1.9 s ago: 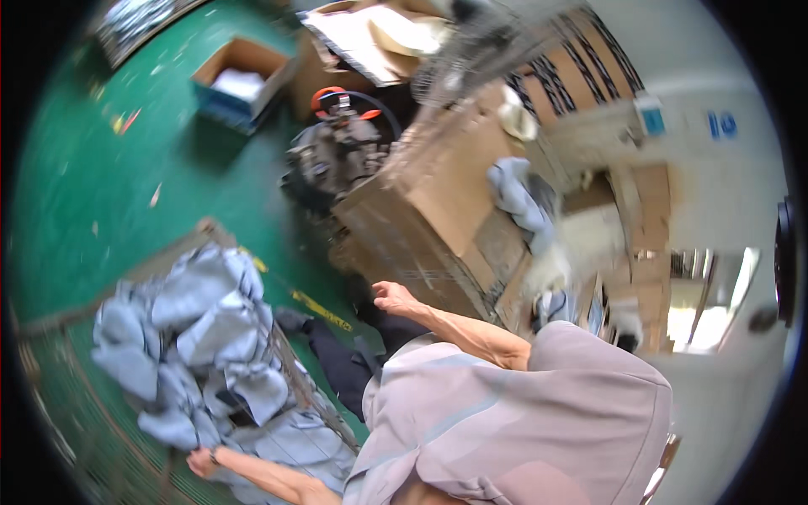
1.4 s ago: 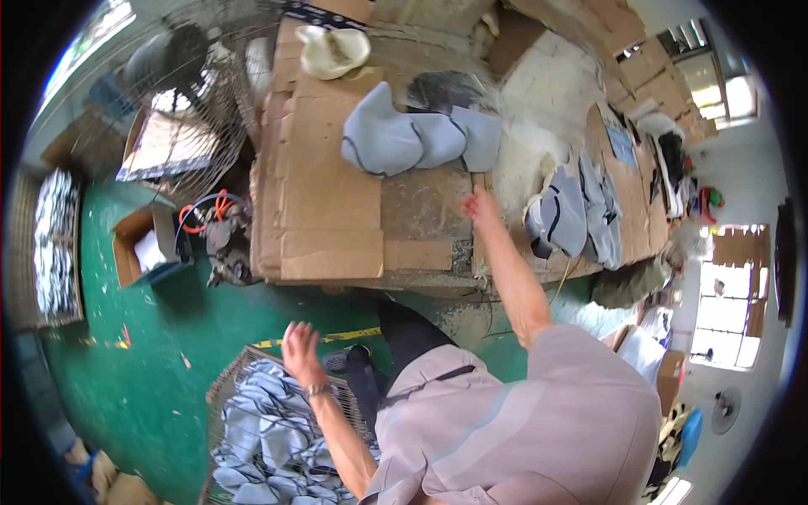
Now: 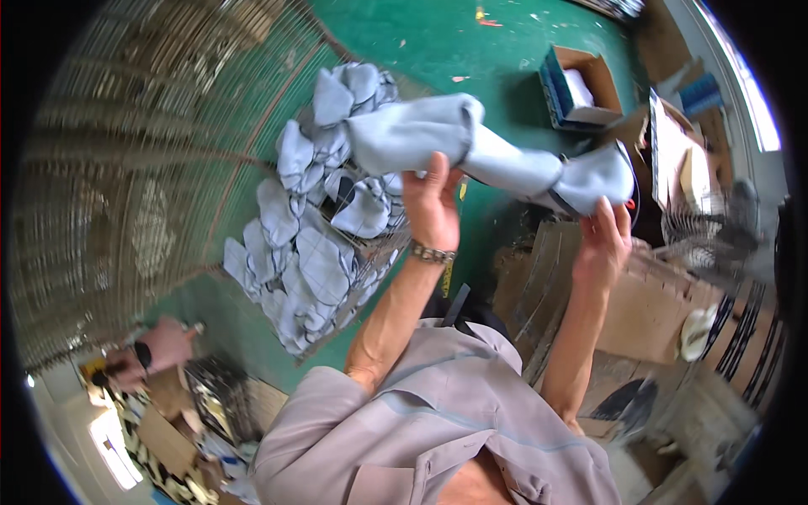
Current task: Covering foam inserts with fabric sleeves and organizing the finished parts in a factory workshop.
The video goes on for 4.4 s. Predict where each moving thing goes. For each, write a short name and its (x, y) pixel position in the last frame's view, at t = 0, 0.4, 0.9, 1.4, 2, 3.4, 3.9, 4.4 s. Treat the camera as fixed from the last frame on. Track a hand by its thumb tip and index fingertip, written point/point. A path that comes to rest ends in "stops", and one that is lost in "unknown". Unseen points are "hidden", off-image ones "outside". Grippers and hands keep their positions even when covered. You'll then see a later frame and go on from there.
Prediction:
bunch of grey fabric covers: (492, 158) (376, 147) (381, 162) (387, 167) stops
left hand: (438, 155)/(423, 138) (363, 188)/(371, 194) (365, 211)/(385, 206) (350, 242)/(368, 240) (374, 274)/(393, 275) (462, 499)/(459, 482) outside/(464, 500) outside
right hand: (604, 203)/(610, 196) (449, 136)/(455, 143) (379, 203)/(368, 196) (383, 196)/(370, 189) (441, 331)/(441, 320) outside/(430, 502) outside outside

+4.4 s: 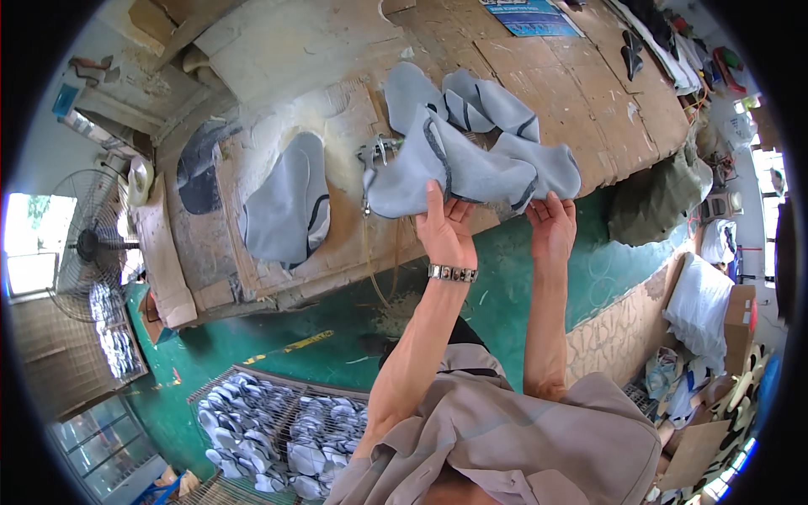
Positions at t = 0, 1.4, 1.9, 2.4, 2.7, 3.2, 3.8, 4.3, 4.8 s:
bunch of grey fabric covers: (473, 170) outside outside (339, 494) (332, 472) stops
bunch of grey fabric covers: (463, 101) (463, 101) (463, 101) (463, 101) (463, 101) (463, 101) (463, 101) (463, 101) (441, 109)
left hand: (429, 186)/(435, 180) outside outside (373, 496)/(378, 484) (363, 474)/(371, 458) (372, 479)/(372, 454) (356, 479)/(357, 467) (264, 403)/(268, 384) (425, 139)/(428, 149)
right hand: (552, 195)/(556, 196) (185, 504)/(165, 490) outside (306, 467)/(305, 464) (302, 461)/(299, 463) (354, 462)/(361, 472) (335, 435)/(331, 434) (376, 273)/(372, 266) (497, 118)/(514, 122)

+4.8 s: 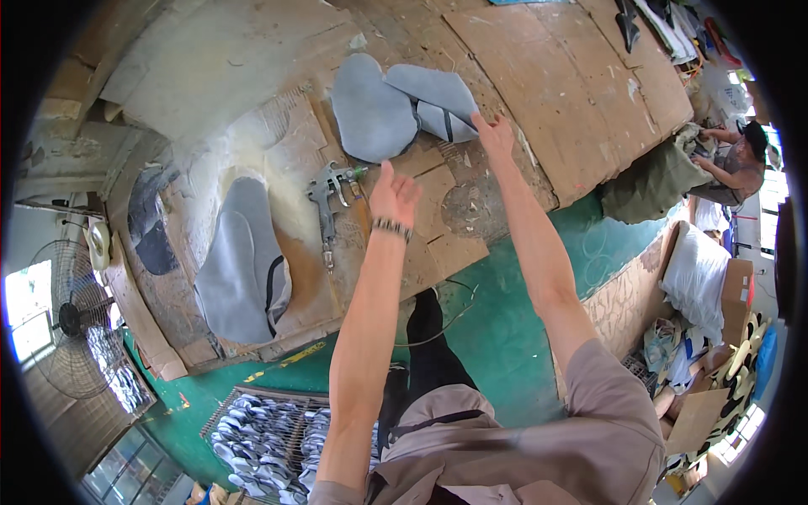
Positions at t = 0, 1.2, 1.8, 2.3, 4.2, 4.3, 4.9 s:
bunch of grey fabric covers: (404, 105) outside outside outside outside outside (363, 504)
left hand: (385, 164)/(391, 170) outside outside outside outside outside outside/(391, 497)
right hand: (475, 116)/(496, 116) (298, 495)/(303, 483) outside outside/(285, 501) outside outside (380, 502)/(381, 501)

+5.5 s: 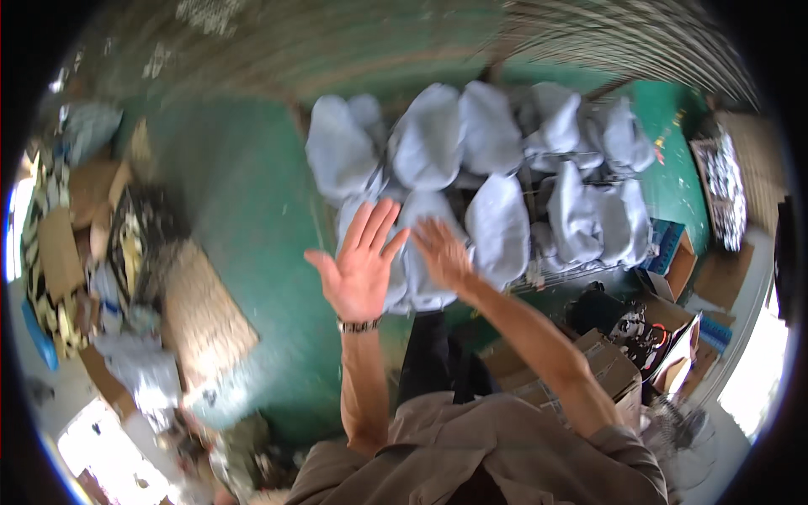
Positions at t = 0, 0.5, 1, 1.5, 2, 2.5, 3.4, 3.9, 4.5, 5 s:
wire rack shelf: hidden (744, 153) (772, 282) (572, 379) (546, 464) stops
left hand: (301, 253)/(369, 202) (736, 180)/(753, 119) (729, 189)/(758, 149) (483, 388)/(493, 360) (479, 412)/(490, 390) (533, 409)/(541, 397) outside (484, 499)/(487, 498) outside outside
right hand: (428, 254)/(416, 232) (514, 400)/(516, 400) (461, 416)/(459, 418) (466, 433)/(468, 427) (465, 457)/(467, 451) outside outside outside outside outside

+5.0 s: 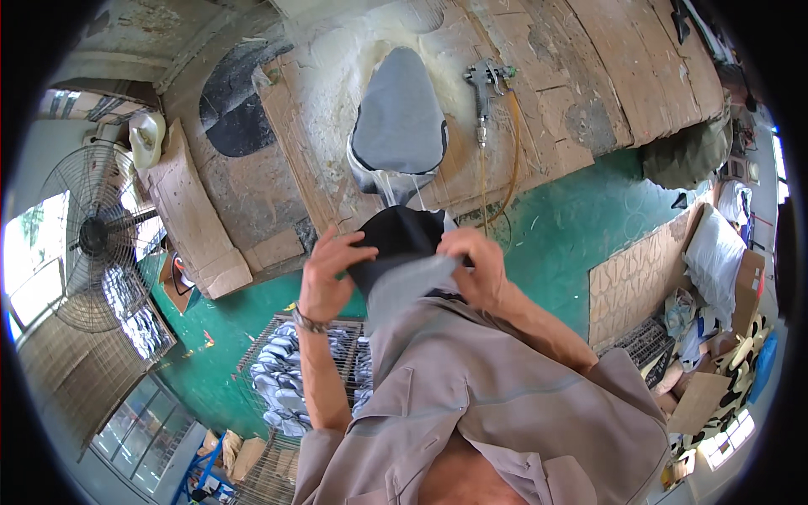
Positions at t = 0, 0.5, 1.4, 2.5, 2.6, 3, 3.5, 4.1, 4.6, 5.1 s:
grey fabric cover with black lining: (404, 259) (402, 127) (399, 116) (403, 114) (402, 115) (403, 117) (424, 111) stops
metal spray gun: (485, 85) (485, 85) (485, 85) (485, 85) (485, 85) (485, 85) (485, 85) (486, 81) (541, 94) (537, 77)
left hand: (352, 263)/(368, 250) (357, 105)/(359, 112) (370, 78)/(367, 87) (382, 129)/(355, 99) (381, 128)/(352, 99) (408, 137)/(395, 93) (438, 118)/(407, 84) (446, 130)/(410, 97) (439, 126)/(404, 95) (430, 132)/(400, 104)
right hand: (447, 261)/(451, 253) (431, 101)/(444, 107) (390, 135)/(387, 107) (452, 171)/(438, 178) (437, 182)/(423, 185) (422, 191)/(412, 180) (464, 182)/(455, 169) (475, 106)/(490, 95) (540, 118)/(544, 111) (490, 87)/(492, 80)

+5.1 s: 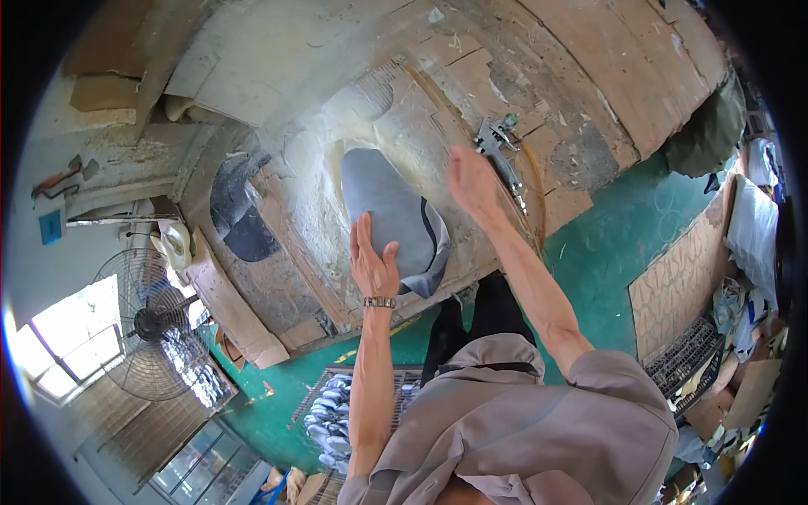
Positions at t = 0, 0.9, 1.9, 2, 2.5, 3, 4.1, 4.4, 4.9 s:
left hand: (394, 240)/(361, 218) (393, 239)/(364, 220) (395, 245)/(364, 234) (394, 245)/(364, 232) (394, 237)/(368, 221) (393, 236)/(366, 221) (390, 234)/(363, 219) stops
right hand: (453, 163)/(455, 154) (399, 131)/(394, 113) (343, 194)/(338, 183) (348, 190)/(342, 176) (320, 134)/(320, 141) (410, 135)/(405, 138) (452, 214)/(438, 185) (410, 228)/(403, 193) (503, 165)/(492, 151)

